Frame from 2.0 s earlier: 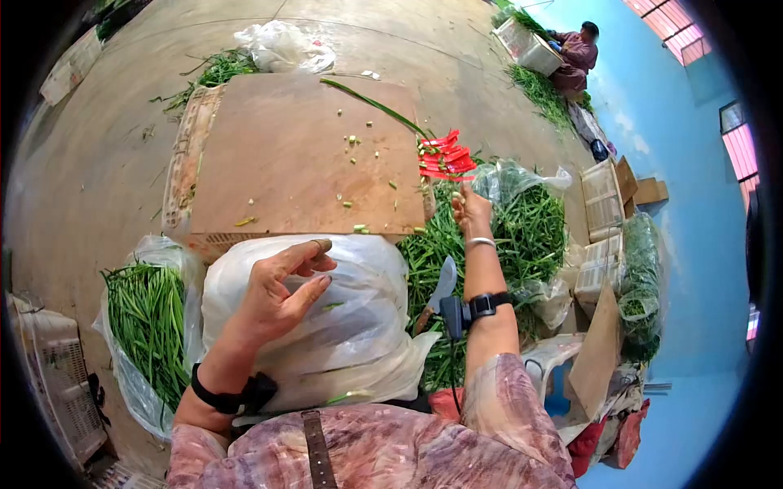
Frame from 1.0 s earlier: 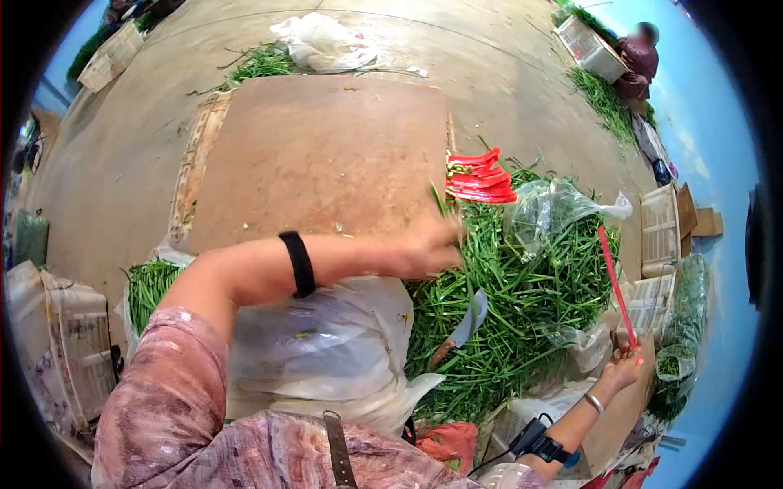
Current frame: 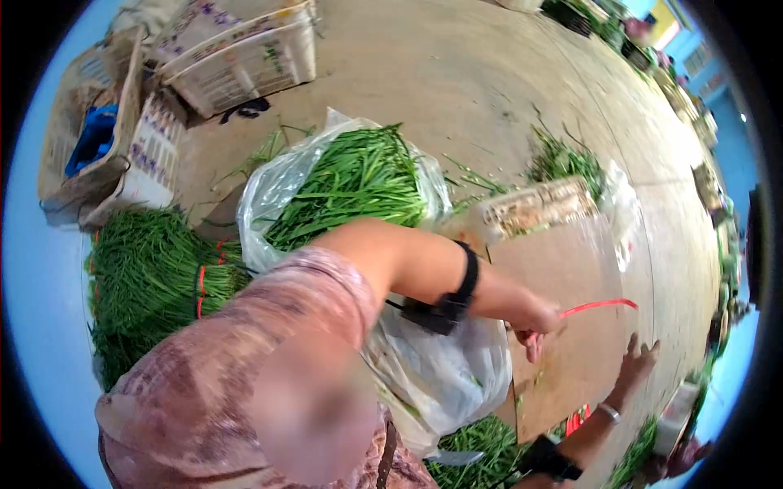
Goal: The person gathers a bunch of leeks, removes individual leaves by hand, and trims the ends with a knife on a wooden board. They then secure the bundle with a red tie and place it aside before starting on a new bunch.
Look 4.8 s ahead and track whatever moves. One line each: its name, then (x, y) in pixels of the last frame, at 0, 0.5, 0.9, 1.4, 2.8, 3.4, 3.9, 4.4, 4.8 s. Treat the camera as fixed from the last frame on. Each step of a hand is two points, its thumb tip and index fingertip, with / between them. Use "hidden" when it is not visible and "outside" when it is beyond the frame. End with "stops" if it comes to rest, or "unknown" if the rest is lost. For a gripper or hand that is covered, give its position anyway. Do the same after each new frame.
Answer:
red tie strip: (592, 306) (587, 289) (572, 299) stops
left hand: (550, 332)/(536, 350) (511, 212)/(502, 218) (414, 221)/(406, 184) (415, 231)/(413, 207) (409, 228)/(410, 206) (411, 231)/(414, 200) (408, 221)/(405, 187) (400, 213)/(400, 178) (391, 224)/(403, 179)
right hand: (638, 332)/(655, 328) (570, 303)/(579, 289) (586, 307)/(595, 293) (573, 295)/(580, 280) (571, 297)/(572, 287) (567, 299)/(568, 289) (545, 268)/(544, 258) (404, 203)/(427, 206) (391, 193)/(413, 205)

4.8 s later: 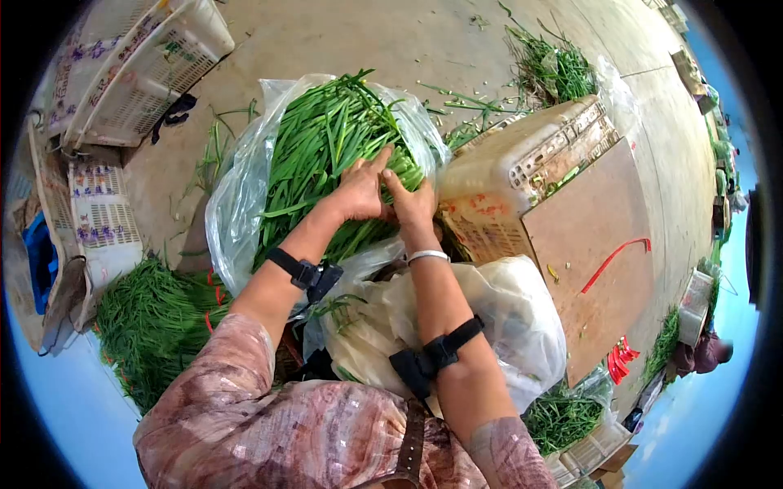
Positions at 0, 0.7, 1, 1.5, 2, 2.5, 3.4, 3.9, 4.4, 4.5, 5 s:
bunch of green leeks: (355, 220) (361, 222) (367, 223) (344, 239) (337, 243) (347, 275) (369, 271) (364, 291) (344, 310) (372, 337) (538, 474)
left hand: (393, 206)/(389, 144) (410, 176)/(414, 135) (413, 172)/(421, 150) (401, 160)/(397, 137) (412, 222)/(434, 166) (422, 188)/(423, 139) (405, 219)/(409, 196) (333, 236)/(375, 187) (389, 253)/(395, 192) (385, 250)/(392, 191) (385, 204)/(386, 176)
right hand: (381, 171)/(410, 170) (404, 181)/(412, 175) (405, 185)/(413, 178) (369, 204)/(381, 195) (352, 218)/(369, 200) (369, 252)/(385, 236) (415, 216)/(425, 204) (376, 250)/(393, 234) (329, 315)/(336, 292) (370, 343)/(388, 319) outside

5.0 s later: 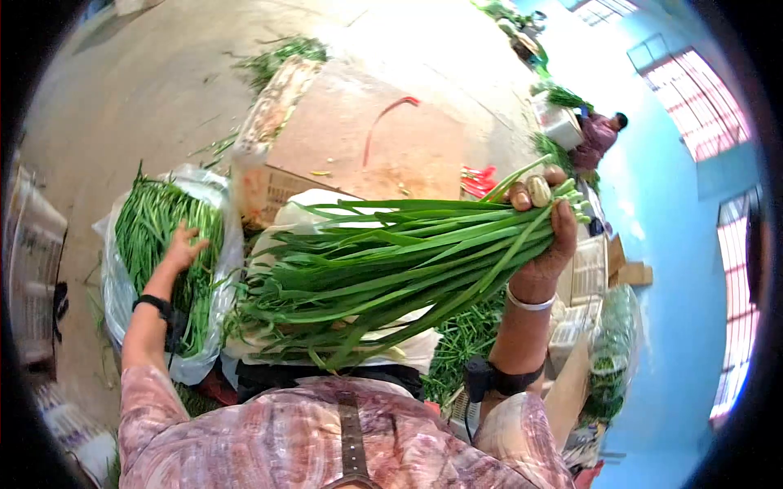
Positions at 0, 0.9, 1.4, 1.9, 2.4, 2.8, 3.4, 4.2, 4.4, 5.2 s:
bunch of green leeks: (398, 263) (450, 290) (612, 240) (572, 195) (448, 263) (446, 265) (435, 271) (407, 262) (406, 266) (387, 270)
left hand: (202, 239)/(193, 223) (495, 274)/(489, 238) (499, 189)/(483, 130) (594, 178)/(590, 158) (434, 250)/(478, 264) (461, 284)/(469, 280) (436, 285)/(444, 294) (377, 294)/(387, 301) (372, 296)/(386, 308) (361, 302)/(372, 301)
right hand: (561, 202)/(546, 164) (576, 215)/(561, 206) (676, 191)/(677, 192) (671, 96)/(664, 108) (498, 128)/(501, 136) (494, 141)/(498, 148) (506, 218)/(490, 217) (484, 261)/(478, 258) (485, 263)/(477, 256) (450, 284)/(451, 267)

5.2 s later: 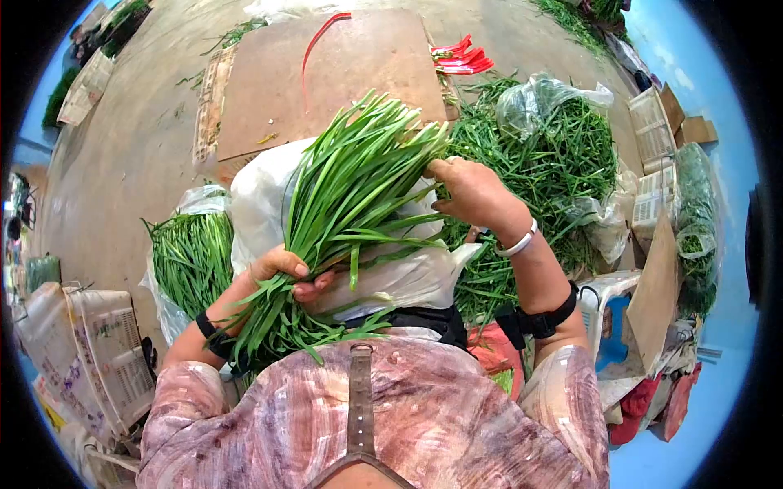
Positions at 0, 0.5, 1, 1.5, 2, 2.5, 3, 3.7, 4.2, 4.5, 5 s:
bunch of green leeks: (340, 214) (337, 214) (334, 218) (333, 212) (341, 206) (344, 205) (346, 200) stops
left hand: (303, 267)/(339, 253) (294, 263)/(339, 258) (302, 258)/(350, 251) (295, 258)/(341, 259) (316, 287)/(342, 264) (317, 270)/(336, 252) (316, 263)/(338, 253) (313, 262)/(342, 246) (313, 260)/(342, 243) (313, 262)/(342, 245) (310, 266)/(344, 247)
right hand: (442, 197)/(435, 176) (455, 161)/(452, 160) (379, 259)/(396, 231) (426, 139)/(427, 136) (432, 131)/(428, 129) (481, 172)/(480, 157) (526, 168)/(537, 156) (526, 148)/(521, 147) (458, 185)/(454, 180) (529, 160)/(532, 160) (484, 155)/(486, 151)

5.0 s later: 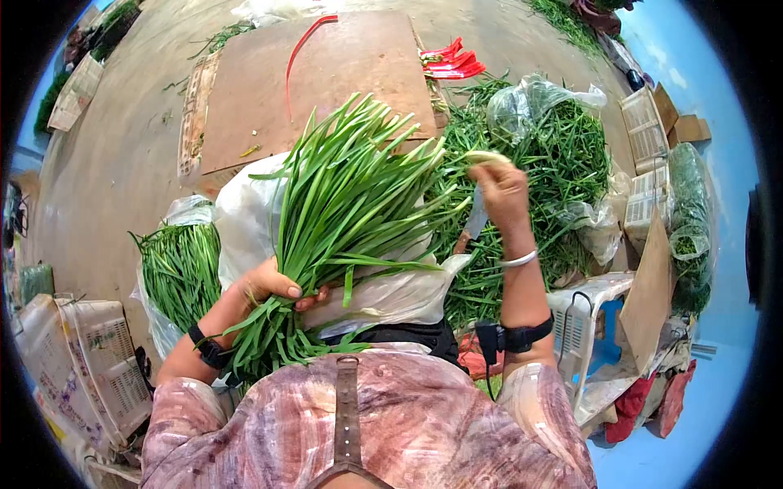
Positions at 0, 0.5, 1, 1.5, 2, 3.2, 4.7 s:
bunch of green leeks: (330, 218) (331, 216) (330, 216) (331, 216) (331, 217) (364, 216) (317, 213)
left hand: (295, 290)/(330, 266) (308, 294)/(324, 267) (295, 285)/(312, 244) (299, 285)/(316, 253) (299, 288)/(317, 250) (300, 259)/(318, 204) (265, 252)/(267, 179)
right hand: (474, 167)/(476, 162) (417, 150)/(410, 148) (459, 157)/(457, 152) (430, 185)/(434, 185) (422, 159)/(424, 149) (529, 150)/(532, 131) (444, 189)/(444, 191)

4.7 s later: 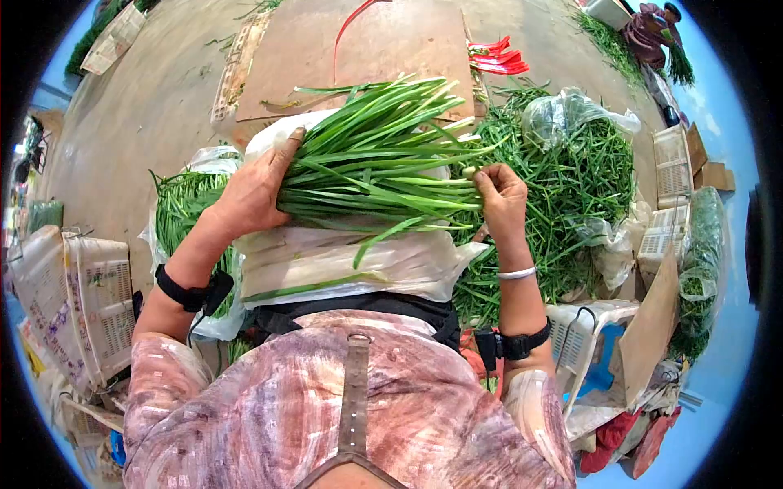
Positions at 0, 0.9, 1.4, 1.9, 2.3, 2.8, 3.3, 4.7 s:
bunch of green leeks: (349, 169) (360, 164) (354, 162) (341, 156) (347, 168) (341, 171) (348, 179) (342, 188)
left hand: (288, 199)/(306, 125) (286, 199)/(305, 134) (289, 183)/(309, 124) (279, 175)/(303, 118) (271, 159)/(296, 118) (274, 167)/(300, 130) (277, 171)/(307, 141) (275, 189)/(297, 169)
right hand: (476, 171)/(475, 173) (497, 194)/(494, 180) (486, 216)/(489, 209) (472, 166)/(473, 143) (451, 246)/(446, 217) (429, 158)/(423, 140) (537, 191)/(540, 185) (523, 206)/(527, 190)

